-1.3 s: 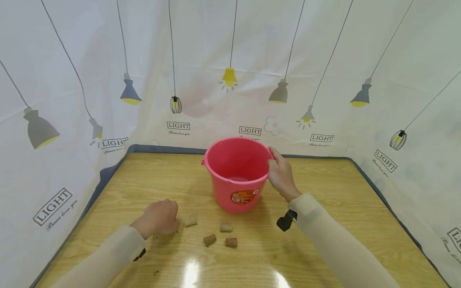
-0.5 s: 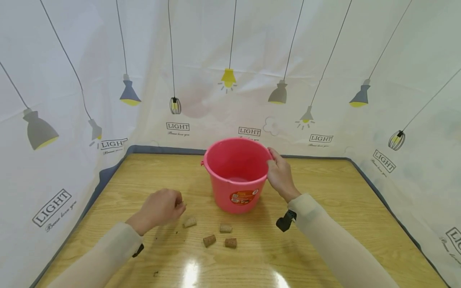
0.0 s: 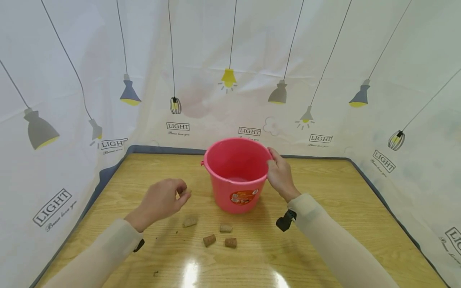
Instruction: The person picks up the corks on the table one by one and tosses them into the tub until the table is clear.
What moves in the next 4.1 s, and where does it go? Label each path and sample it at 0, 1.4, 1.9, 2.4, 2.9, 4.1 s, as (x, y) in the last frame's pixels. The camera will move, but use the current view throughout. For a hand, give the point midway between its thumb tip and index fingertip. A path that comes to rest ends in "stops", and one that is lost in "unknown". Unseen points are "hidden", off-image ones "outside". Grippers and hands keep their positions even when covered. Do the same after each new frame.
tan cork: (187, 192) (209, 166) (222, 161) (229, 162) hidden (238, 178)
left hand: (191, 193) (213, 168) (224, 164) (230, 165) (233, 164) (218, 164)

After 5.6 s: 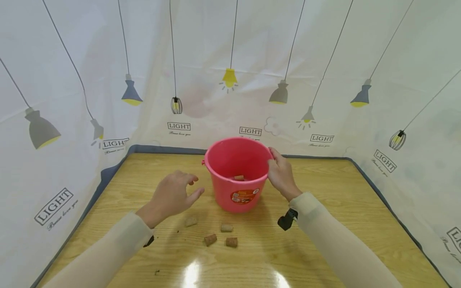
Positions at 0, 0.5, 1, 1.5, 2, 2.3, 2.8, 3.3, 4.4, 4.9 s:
pale beige cork: (191, 222) (191, 222) (191, 222) (192, 222) (192, 221) (192, 221) (193, 218) (197, 206) (210, 177) (219, 168)
left hand: (203, 184) (201, 201) (198, 209) (196, 214) (193, 219) (193, 220) (192, 215) (199, 206) (211, 180) (220, 170)

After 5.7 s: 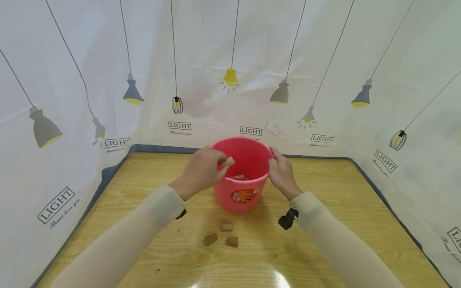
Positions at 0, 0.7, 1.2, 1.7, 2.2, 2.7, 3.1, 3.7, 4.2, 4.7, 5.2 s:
left hand: (228, 165) (227, 160) (227, 161) (224, 164) (217, 173) (212, 186) (213, 198) (212, 212) (213, 220) (215, 229) (214, 237)

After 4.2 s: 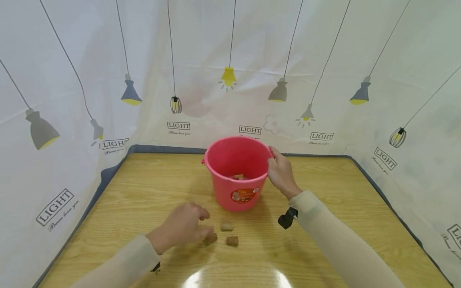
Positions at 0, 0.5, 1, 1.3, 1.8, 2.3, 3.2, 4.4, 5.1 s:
brown cork: (210, 238) (210, 238) (212, 238) (212, 237) (213, 229) (217, 219) (220, 199) (227, 168) (229, 160)
left hand: (213, 220) (214, 229) (213, 237) (212, 236) (216, 228) (220, 219) (224, 200) (230, 170) (232, 162)

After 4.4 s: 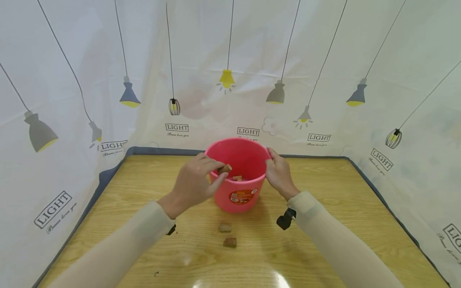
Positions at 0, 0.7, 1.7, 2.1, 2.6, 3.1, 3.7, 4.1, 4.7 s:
left hand: (228, 171) (231, 163) (230, 165) (232, 163) (234, 165) (235, 173) (237, 185) (237, 192) (235, 202)

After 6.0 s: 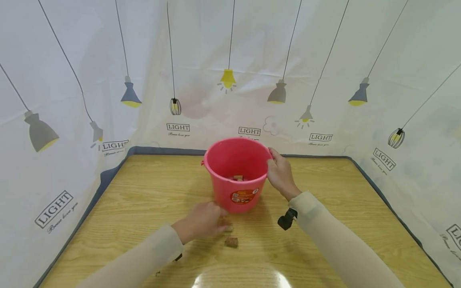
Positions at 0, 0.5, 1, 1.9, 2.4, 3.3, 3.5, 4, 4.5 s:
pale beige cork: (228, 228) (227, 229) (228, 227) (229, 217) (232, 211) (237, 198) (237, 193) (236, 181) (235, 170)
left hand: (230, 223) (229, 224) (227, 226) (230, 217) (233, 210) (238, 199) (238, 194) (237, 184) (236, 173)

